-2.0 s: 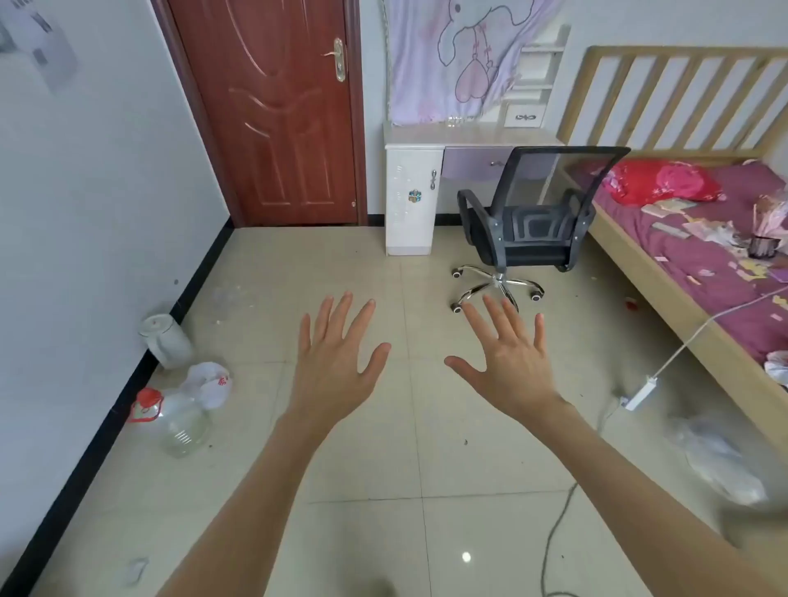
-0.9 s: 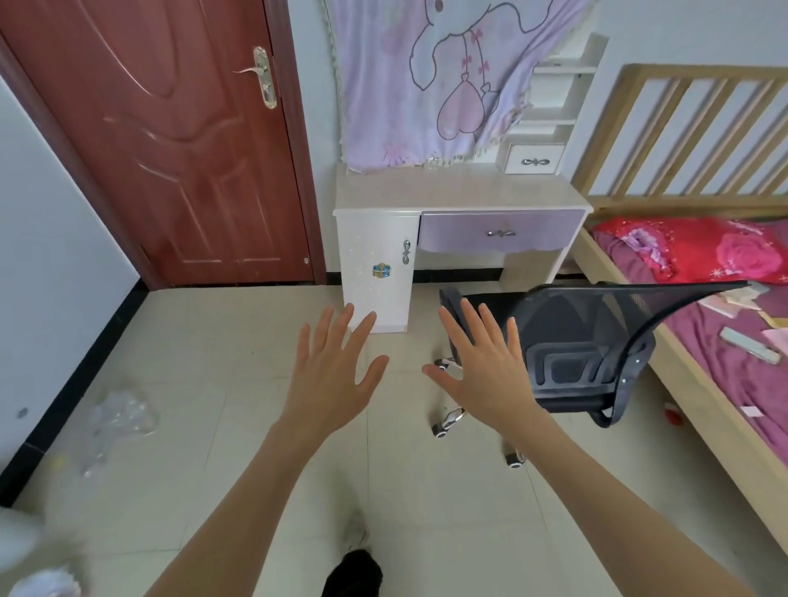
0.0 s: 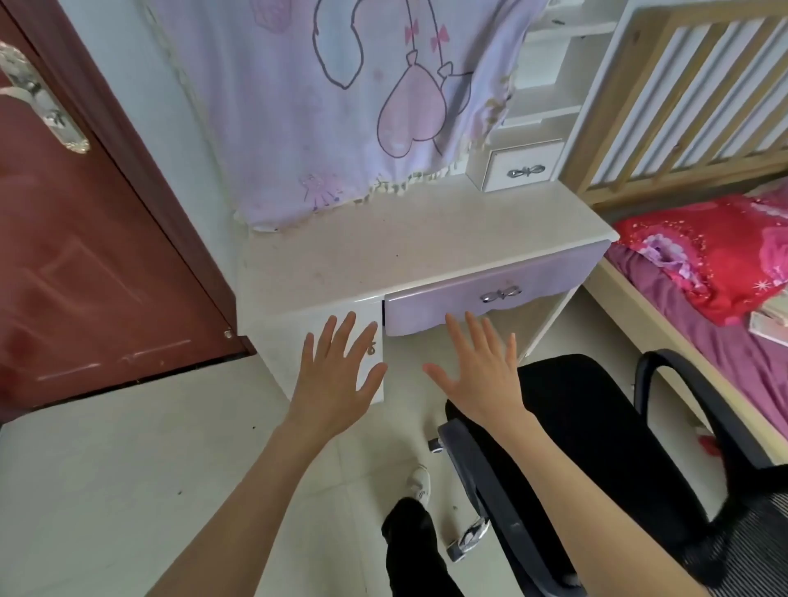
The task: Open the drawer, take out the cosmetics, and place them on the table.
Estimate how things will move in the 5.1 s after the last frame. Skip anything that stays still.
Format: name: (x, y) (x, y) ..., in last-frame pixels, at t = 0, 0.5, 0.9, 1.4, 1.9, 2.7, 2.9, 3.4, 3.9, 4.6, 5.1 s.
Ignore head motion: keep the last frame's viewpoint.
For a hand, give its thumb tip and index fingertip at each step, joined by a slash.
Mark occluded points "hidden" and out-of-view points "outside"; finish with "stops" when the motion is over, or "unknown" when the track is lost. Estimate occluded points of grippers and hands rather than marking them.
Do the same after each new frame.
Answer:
wide drawer with lilac front: (497, 292) (497, 292) (497, 292) (507, 288) (505, 309) (507, 326) (507, 326) (503, 334) stops
grey rectangular palette with label: hidden hidden hidden hidden (454, 282) (454, 282) (454, 282) (454, 282) (443, 304) (411, 258) (293, 246)
dark square compact: hidden hidden hidden hidden (484, 285) (484, 285) (484, 285) (484, 285) (473, 310) (449, 252) (335, 239)
left hand: (379, 363)/(371, 319) (438, 268)/(443, 250) (453, 269)/(463, 259) (456, 265)/(465, 252) (456, 266)/(465, 253) (455, 268)/(463, 253) (456, 268)/(463, 254) (438, 321)/(444, 309) (428, 314)/(420, 320) (391, 259)/(389, 256) (277, 238)/(268, 244)
right hand: (425, 358)/(450, 308) (467, 283)/(485, 264) (506, 291)/(498, 294) (515, 275)/(500, 288) (532, 298)/(516, 312) (538, 318)/(520, 329) (535, 318)/(521, 330) (520, 312)/(526, 310) (476, 319)/(476, 310) (460, 259)/(455, 253) (348, 238)/(345, 236)

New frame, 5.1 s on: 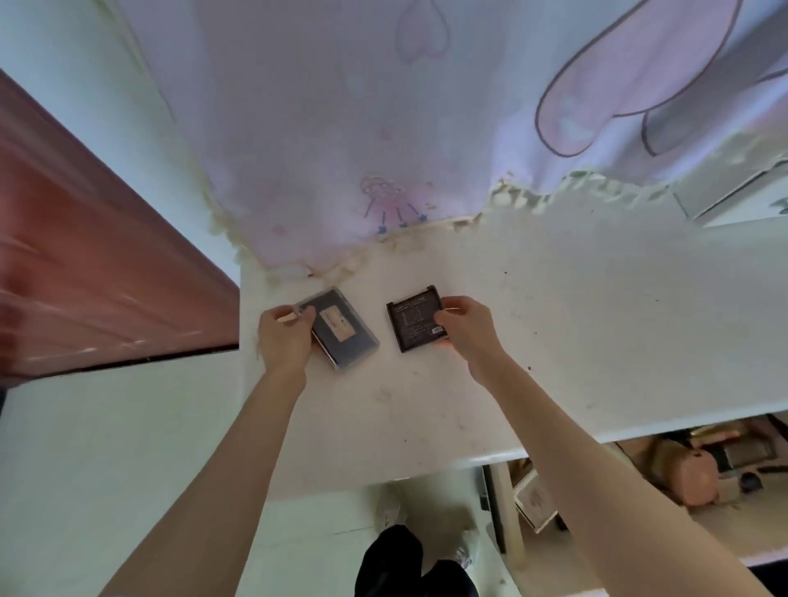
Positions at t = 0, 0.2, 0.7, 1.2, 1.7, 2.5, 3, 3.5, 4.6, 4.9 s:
grey rectangular palette with label: (337, 327) (328, 283) (329, 273) stops
dark square compact: (416, 319) (387, 274) (374, 255) stops
silver square compact: (536, 500) (536, 500) (536, 500) (536, 500) (554, 499) (584, 521) (411, 351) (407, 326) (383, 301) (383, 301)
white oval bottle: hidden hidden hidden hidden (589, 450) (636, 490) (539, 343) (497, 232) (490, 229) (490, 229)
left hand: (310, 305)/(293, 306) (304, 267)/(284, 261) (334, 307)/(319, 267) (508, 478)/(516, 448) (545, 497)/(562, 455) (581, 505)/(592, 482) (408, 335)/(408, 324) (434, 344)/(397, 302) (606, 506)/(604, 467) (613, 518)/(621, 488)
right hand: (439, 317)/(433, 305) (409, 280)/(411, 266) (393, 302)/(401, 258) (575, 458)/(575, 423) (601, 477)/(609, 439) (634, 497)/(637, 466) (538, 343)/(547, 327) (504, 240)/(519, 219) (673, 465)/(676, 431) (701, 491)/(710, 456)

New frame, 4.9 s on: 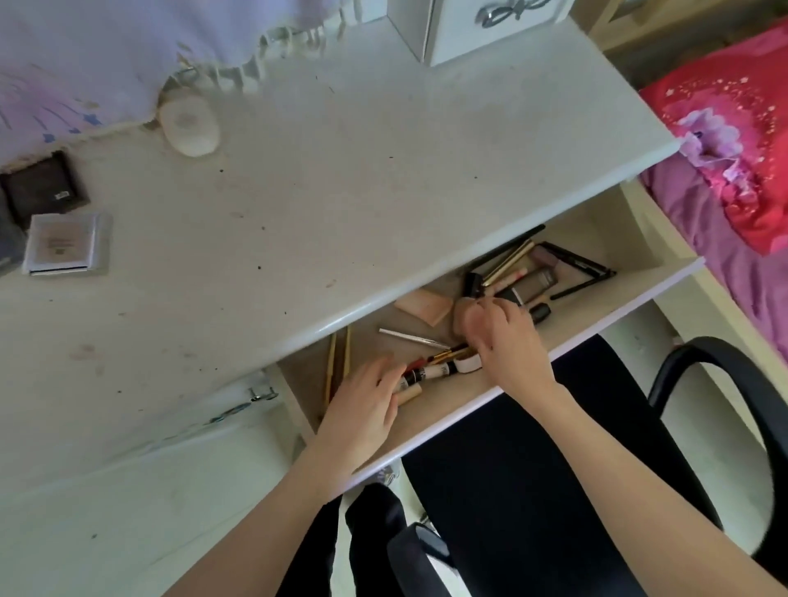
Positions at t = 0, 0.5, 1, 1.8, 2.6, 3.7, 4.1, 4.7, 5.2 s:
pink rounded compact: (472, 319) (475, 326) (496, 315) (196, 225) (138, 230) stops
slim silver cosmetic pen: (412, 337) (430, 344) (437, 355) (122, 213) (277, 156) (424, 81) stops
peach cosmetic tube: (424, 305) (424, 305) (424, 305) (424, 305) (424, 305) (424, 305) (424, 305) (435, 317) (465, 310)
beige foundation bottle with black cap: (470, 288) (470, 288) (470, 288) (470, 288) (470, 288) (470, 288) (470, 288) (469, 303) (530, 263)
left hand: (397, 388)/(406, 358) (412, 352)/(411, 333) (423, 363)/(425, 348) (114, 246)/(113, 233) (234, 178)/(241, 164) (320, 208)/(311, 171) (433, 361)/(454, 326) (416, 342)/(438, 310) (451, 347)/(455, 305)
right hand: (476, 334)/(483, 299) (470, 333)/(486, 290) (497, 299)/(500, 280) (191, 205)/(212, 192) (254, 155)/(249, 165) (443, 198)/(443, 178) (478, 317)/(485, 314) (465, 318)/(485, 308) (506, 279)/(531, 269)

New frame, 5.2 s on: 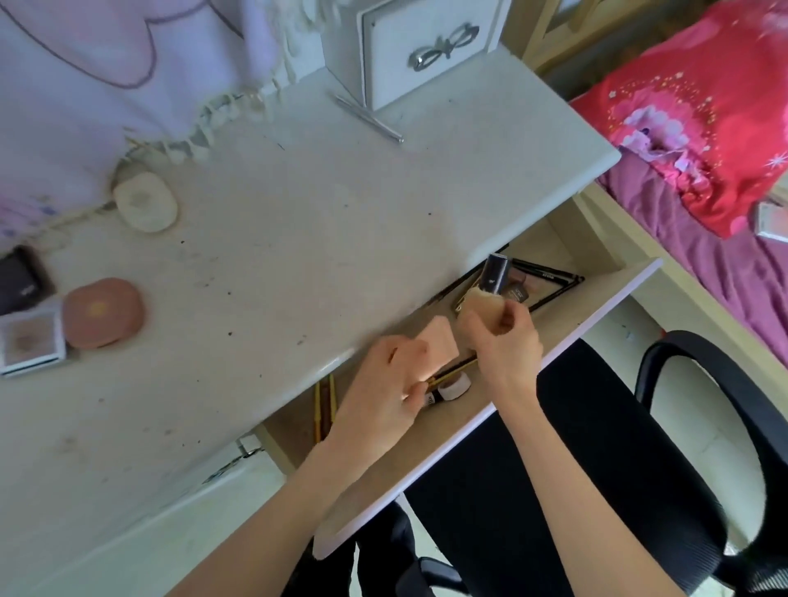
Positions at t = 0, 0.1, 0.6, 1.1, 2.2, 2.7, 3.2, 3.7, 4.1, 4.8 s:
peach cosmetic tube: (432, 347) (401, 318) (225, 221) (203, 162) (201, 183) stops
beige foundation bottle with black cap: (486, 295) (469, 268) (281, 189) (247, 127) (234, 130) stops
bunch of concealer tubes and red pencil: (390, 428) (390, 428) (390, 428) (390, 428) hidden (394, 415) (398, 425) (386, 437) (376, 442) (375, 415)
pair of thin yellow and black brushes: (453, 370) (453, 370) (453, 370) (453, 370) (453, 370) (429, 378) (427, 382) (422, 398) (424, 402) (420, 368)
left hand: (424, 385)/(421, 345) (398, 356)/(393, 318) (225, 249)/(216, 228) (212, 182)/(199, 171) (403, 419)/(410, 390) (391, 423)/(384, 399) (392, 428)/(377, 398) (395, 448)/(388, 447) (389, 451)/(377, 442) (391, 420)/(388, 423)
right hand: (467, 311)/(492, 296) (449, 287)/(475, 267) (263, 198)/(282, 183) (233, 145)/(245, 125) (441, 364)/(440, 347) (442, 392)/(443, 369) (434, 398)/(446, 380) (438, 410)/(449, 405) (445, 395)/(450, 401) (436, 370)/(435, 387)

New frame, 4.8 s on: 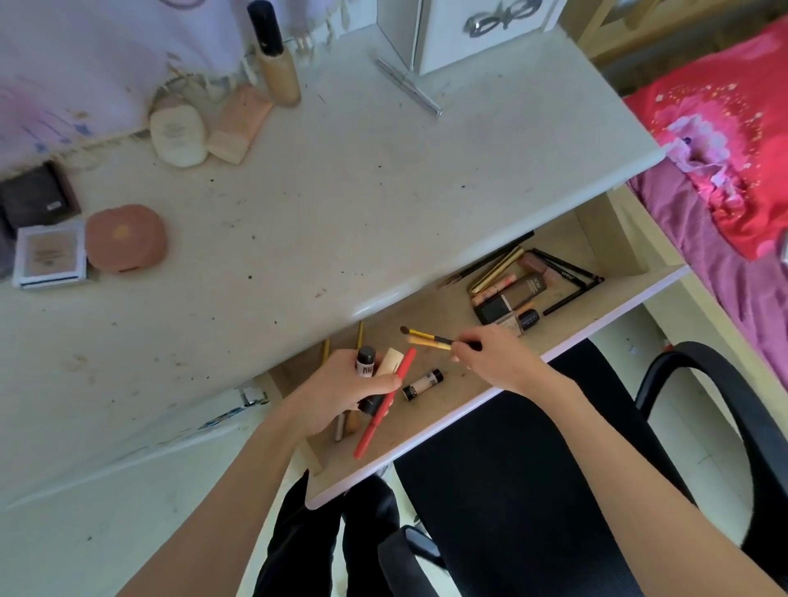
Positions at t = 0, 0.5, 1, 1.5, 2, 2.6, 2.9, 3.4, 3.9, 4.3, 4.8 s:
bunch of concealer tubes and red pencil: (380, 382) (346, 201) (366, 111) (388, 95) (397, 106) (427, 116) (426, 142) stops
pair of thin yellow and black brushes: (433, 340) (414, 132) (388, 80) (410, 80) (436, 94) stops
small round white jar: hidden hidden hidden (423, 120) hidden hidden hidden (475, 119) stops
left hand: (400, 384)/(397, 386) (363, 192)/(351, 185) (368, 105)/(351, 104) (377, 106)/(388, 108) (373, 97)/(383, 53) (423, 124)/(415, 83) (424, 131)/(411, 74) (423, 219)/(421, 169) (436, 201)/(429, 153) (428, 225)/(424, 178) (352, 391)/(347, 351)
right hand: (449, 344)/(447, 360) (433, 148)/(425, 162) (410, 90)/(415, 82) (416, 128)/(426, 107) (420, 122)/(419, 102) (457, 127)/(451, 95) (455, 129)/(463, 91) (462, 268)/(476, 223) (454, 257)/(467, 213) (453, 268)/(471, 225) (426, 365)/(417, 364)

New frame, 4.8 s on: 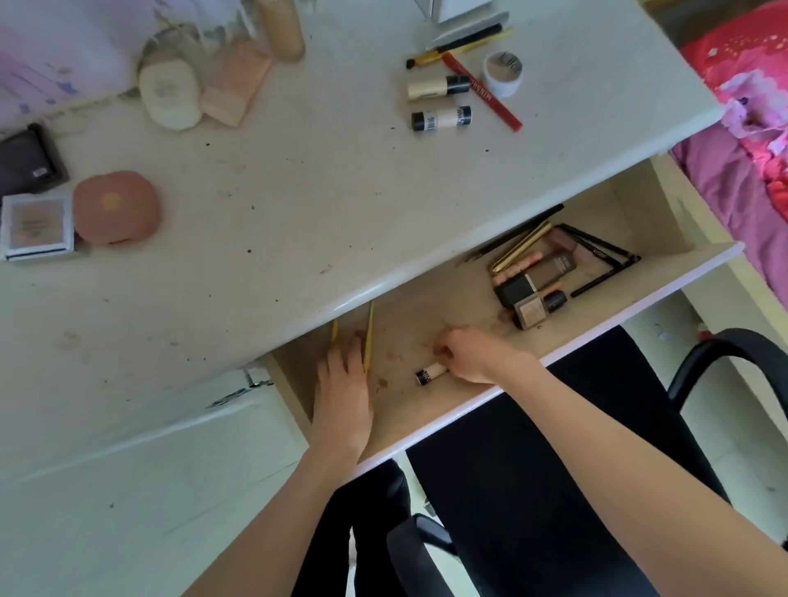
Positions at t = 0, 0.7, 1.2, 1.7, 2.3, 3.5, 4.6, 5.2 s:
concealer stick with black ends: (432, 372) (431, 360) (470, 228) (489, 132) (483, 117) stops
bunch of yellow brushes and brown pencil: (352, 338) (383, 349) (368, 272) (377, 131) (395, 92) (398, 100) stops
brown rectangular foundation bottle: (536, 278) (536, 278) (536, 278) (536, 278) (536, 278) (536, 278) (557, 275) (591, 249)
gold and pink cosmetic tubes: (520, 255) (520, 255) (520, 255) (520, 255) (520, 255) (520, 255) (516, 250) (519, 294)
left hand: (362, 377)/(356, 334) (367, 376)/(363, 380) (382, 253)/(388, 258) (393, 117)/(380, 135) (386, 99)/(396, 110) (500, 320)/(515, 286) (492, 287)/(503, 268) (496, 328)/(511, 309)
right hand: (441, 350)/(431, 350) (431, 354)/(432, 349) (471, 231)/(472, 226) (499, 133)/(505, 127) (480, 151)/(488, 117) (566, 287)/(555, 256) (570, 283)/(571, 264) (598, 266)/(602, 255)

